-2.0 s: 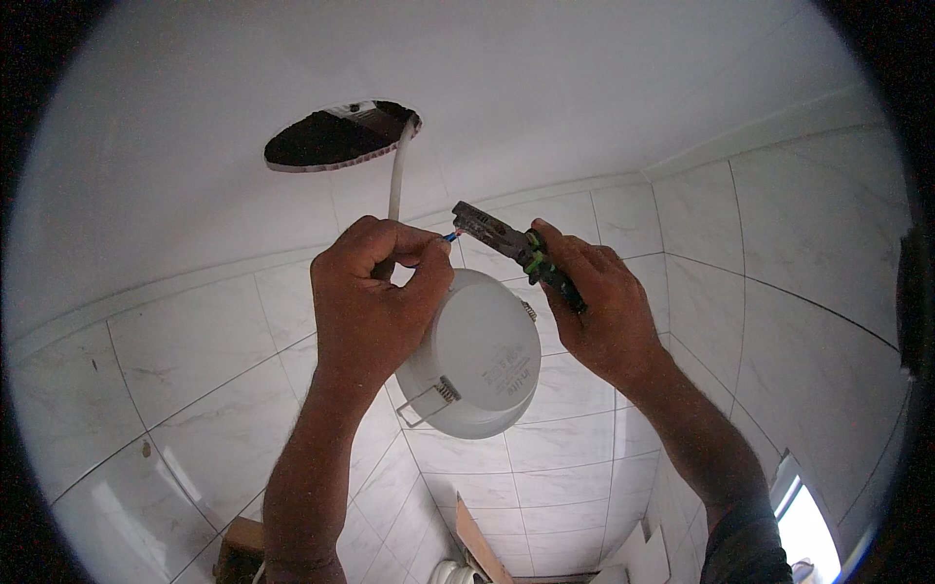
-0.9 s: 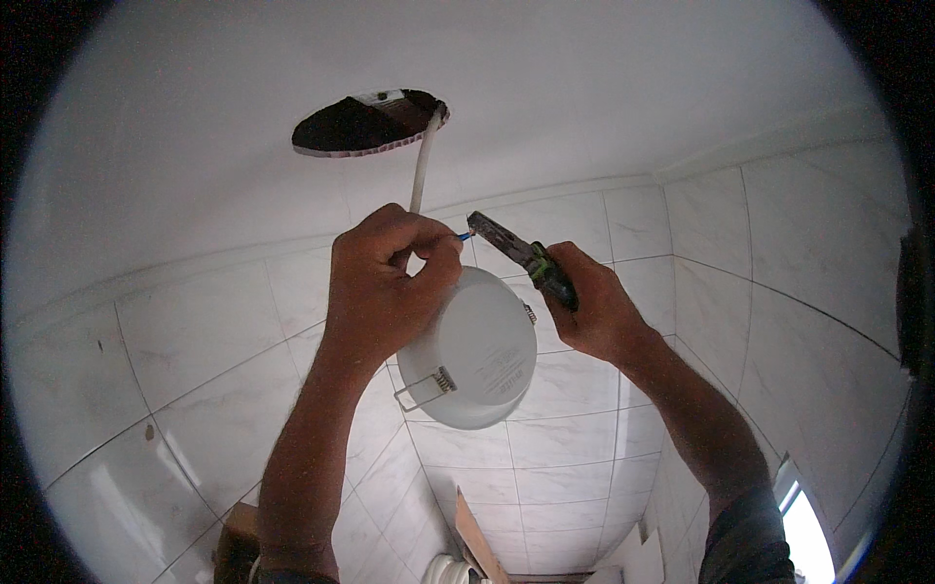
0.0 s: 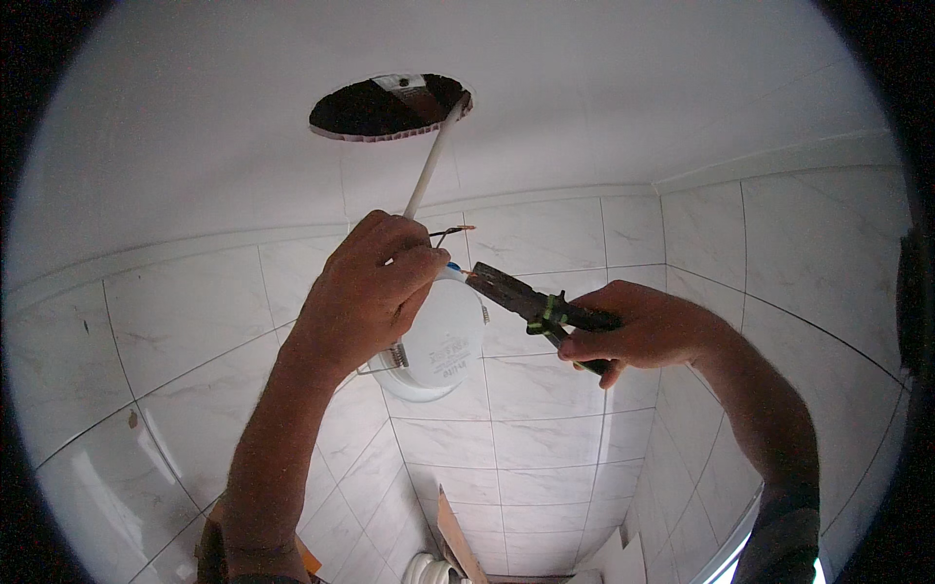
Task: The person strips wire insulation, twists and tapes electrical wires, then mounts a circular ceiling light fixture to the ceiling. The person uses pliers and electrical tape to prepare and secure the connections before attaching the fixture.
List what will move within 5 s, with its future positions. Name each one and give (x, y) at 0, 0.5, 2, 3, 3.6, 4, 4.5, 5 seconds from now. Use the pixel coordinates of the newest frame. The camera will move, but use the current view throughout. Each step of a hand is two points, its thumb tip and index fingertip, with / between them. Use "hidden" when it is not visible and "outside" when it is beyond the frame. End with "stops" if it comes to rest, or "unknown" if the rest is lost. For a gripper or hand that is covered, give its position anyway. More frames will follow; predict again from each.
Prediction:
green and black pliers: (541, 311) (528, 305) (585, 405) (543, 266) (540, 277) (539, 283) (574, 296) (606, 372)
round white ceiling light fixture: (430, 336) (423, 337) (430, 332) (441, 343) (438, 347) (439, 343) (460, 332) (436, 332)
white cable with blue and black wires: (416, 194) (411, 195) (391, 214) (413, 209) (420, 206) (416, 209) (410, 213) (406, 200)
left hand: (430, 277)/(442, 260) (426, 274)/(437, 259) (407, 260)/(401, 247) (434, 269)/(438, 257) (442, 272)/(444, 260) (437, 274)/(439, 265) (423, 253)/(418, 249) (410, 249)/(400, 228)
right hand: (562, 350)/(573, 353) (540, 339)/(559, 347) (599, 428)/(568, 428) (567, 293)/(564, 280) (558, 303)/(567, 293) (552, 316)/(568, 308) (582, 330)/(590, 320) (604, 392)/(589, 394)

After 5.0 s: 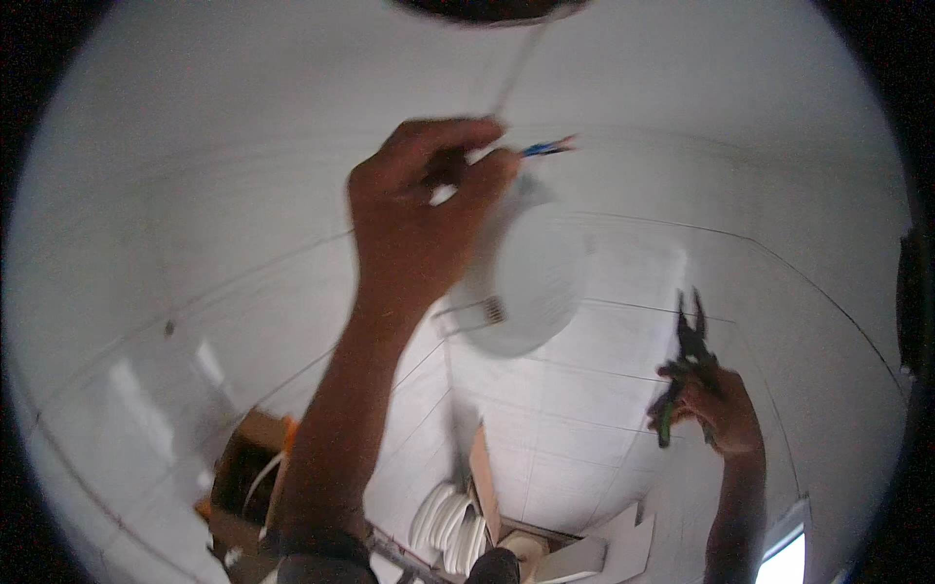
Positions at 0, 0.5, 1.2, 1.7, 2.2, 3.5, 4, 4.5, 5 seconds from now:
green and black pliers: (690, 359) (563, 494) (467, 539) (461, 528) (303, 478) (251, 476) stops
round white ceiling light fixture: (519, 273) (500, 282) stops
left hand: (501, 160)/(492, 132) (445, 477)/(441, 470) (395, 550)/(384, 547) (283, 544)/(282, 566) (291, 536)/(285, 556) (282, 557)/(270, 558) (285, 547)/(271, 549) (280, 547)/(272, 553) (288, 541)/(286, 558)
right hand: (684, 386)/(665, 380) (561, 505)/(555, 505) (483, 556)/(475, 541) (487, 535)/(475, 525) (337, 483)/(332, 466) outside outside outside outside

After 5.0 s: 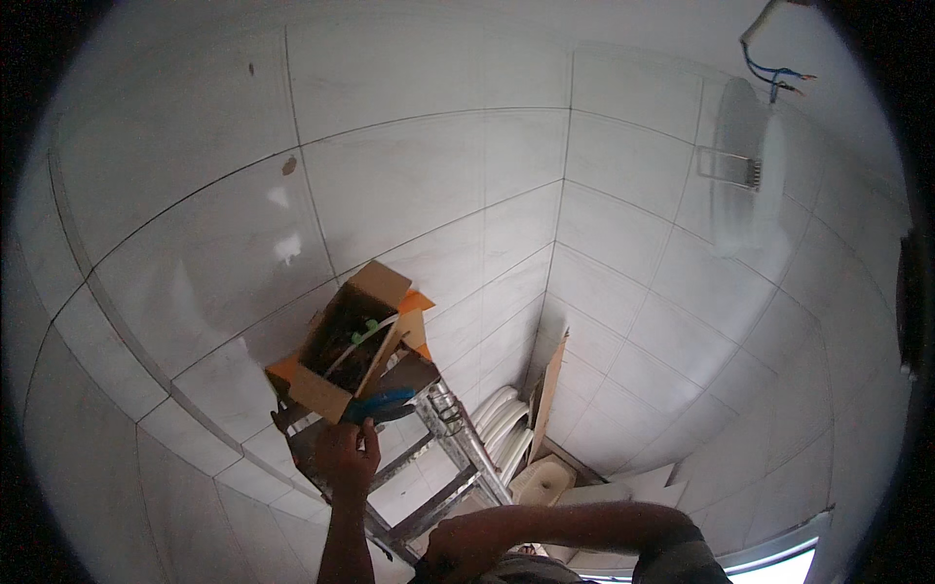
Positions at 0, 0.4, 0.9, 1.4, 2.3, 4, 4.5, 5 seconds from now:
round white ceiling light fixture: (747, 168) (747, 168) (747, 168) (747, 168) (747, 168) (699, 170) (728, 182) (729, 176)
white cable with blue and black wires: (747, 36) (747, 36) (747, 36) (747, 36) (747, 36) (732, 26) (742, 16) (748, 27)
black electrical tape roll: hidden (421, 577) (495, 483) (519, 485) (524, 494) (775, 230) (794, 153) (763, 66)
left hand: (367, 420)/(358, 439) (366, 422)/(358, 440) (374, 439)/(368, 454) (519, 495)/(516, 480) (511, 491)/(506, 485) (743, 85)/(725, 79) (755, 79)/(739, 62) (748, 73)/(731, 60)
right hand: outside/(445, 569) outside/(433, 581) (518, 488)/(497, 482) (528, 503)/(526, 488) (531, 509)/(529, 496) (773, 256)/(774, 251) (793, 172)/(783, 159) (759, 91)/(749, 73)

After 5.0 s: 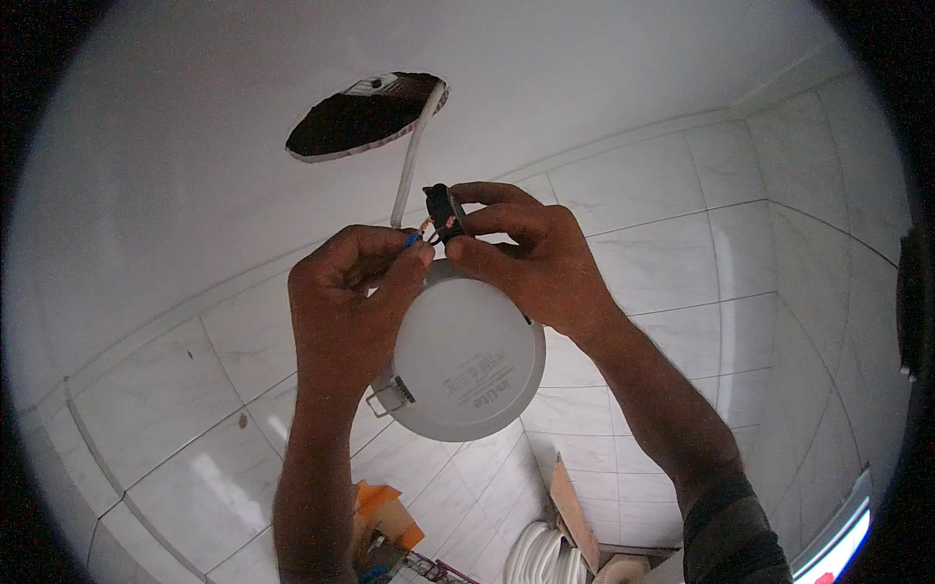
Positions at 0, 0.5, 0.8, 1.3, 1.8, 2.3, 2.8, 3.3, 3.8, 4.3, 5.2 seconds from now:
round white ceiling light fixture: (459, 350) (443, 349) (444, 354) (464, 341) (471, 341) (447, 327) (473, 339) (486, 340) (488, 341) (489, 342) (492, 330)
white cable with blue and black wires: (400, 203) (407, 203) (415, 210) (416, 184) (405, 194) (395, 198) (422, 196) (422, 175) (424, 182) (423, 188) (475, 216)
black electrical tape roll: (446, 215) (436, 209) (444, 229) (506, 215) (492, 213) (523, 203) (494, 220) (486, 195) (486, 210) (449, 237) (430, 173)
left hand: (419, 252)/(411, 247) (405, 246)/(394, 248) (406, 253)/(405, 259) (446, 239)/(445, 227) (444, 243)/(434, 236) (419, 246)/(407, 228) (446, 245)/(443, 230) (442, 237)/(437, 208) (443, 236)/(442, 216) (443, 235)/(451, 225) (446, 235)/(447, 218)
right hand: (443, 255)/(445, 230) (434, 231)/(429, 223) (446, 239)/(441, 234) (501, 240)/(500, 217) (491, 242)/(488, 213) (512, 250)/(517, 206) (500, 253)/(494, 225) (496, 248)/(496, 210) (502, 261)/(495, 229) (456, 281)/(465, 250) (489, 205)/(458, 170)

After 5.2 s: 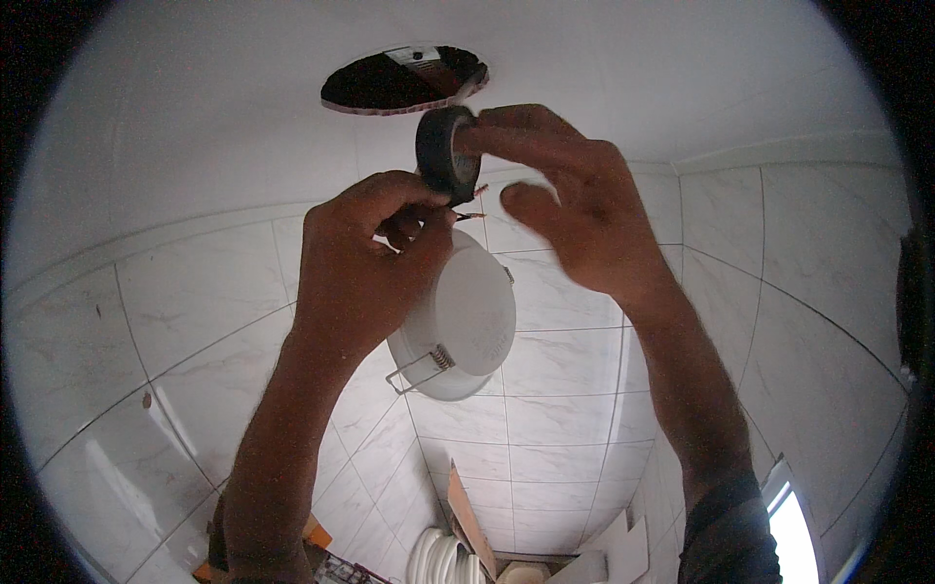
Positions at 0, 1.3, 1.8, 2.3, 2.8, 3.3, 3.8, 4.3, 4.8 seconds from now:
round white ceiling light fixture: (451, 317) (453, 322) (477, 328) (463, 323) (460, 325) (447, 332) (454, 328) (452, 328) (446, 340)
white cable with blue and black wires: (465, 204) (404, 168) (420, 166) (419, 169) (416, 171) (411, 171) (412, 170) (427, 128) (417, 176)
black electrical tape roll: (447, 152) (495, 228) (503, 195) (499, 176) (522, 158) (500, 224) (483, 200) (438, 170) (489, 229)
left hand: (436, 215)/(438, 201) (422, 211)/(424, 205) (453, 216)/(444, 208) (451, 217)/(444, 207) (448, 219)/(442, 214) (442, 216)/(438, 214) (425, 210)/(426, 207) (423, 215)/(417, 205) (429, 227)/(416, 210)
right hand: (492, 195)/(476, 157) (500, 251)/(490, 216) (504, 226)/(500, 206) (512, 220)/(516, 187) (527, 214)/(520, 174) (467, 255)/(468, 224) (482, 242)/(476, 222) (465, 205)/(451, 170) (439, 251)/(451, 229)

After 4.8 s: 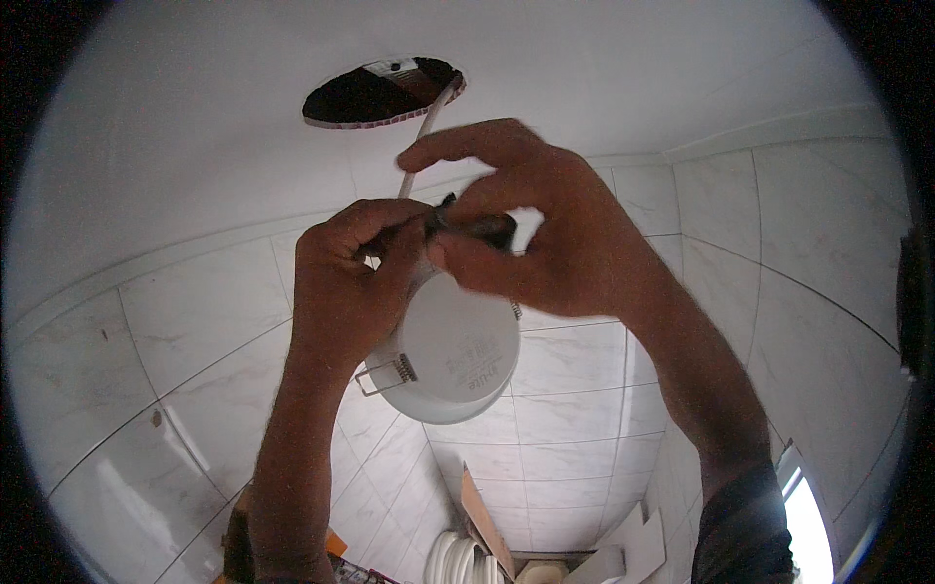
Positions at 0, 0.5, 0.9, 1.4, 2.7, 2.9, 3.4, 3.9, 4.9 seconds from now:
round white ceiling light fixture: (446, 343) (463, 336) (452, 346) (435, 343) (441, 340) (444, 344) (452, 346) (442, 329) (480, 339)
white cable with blue and black wires: (408, 182) (428, 126) (420, 161) (412, 159) (420, 183) (408, 188) (433, 132) (412, 157) (404, 181)
black electrical tape roll: (479, 231) (430, 172) (457, 210) (453, 248) (461, 218) (464, 220) (411, 182) (443, 223) (484, 223)
left hand: (422, 232)/(409, 215) (442, 206)/(400, 203) (419, 186)/(407, 209) (395, 228)/(387, 215) (419, 240)/(423, 219) (414, 238)/(410, 222) (422, 243)/(387, 235) (414, 236)/(418, 227) (425, 225)/(431, 215)
right hand: (431, 256)/(442, 233) (469, 207)/(447, 180) (470, 249)/(457, 235) (407, 228)/(419, 229) (481, 259)/(478, 241) (479, 261)/(474, 250) (460, 229)/(433, 184) (454, 243)/(444, 225) (481, 265)/(477, 232)

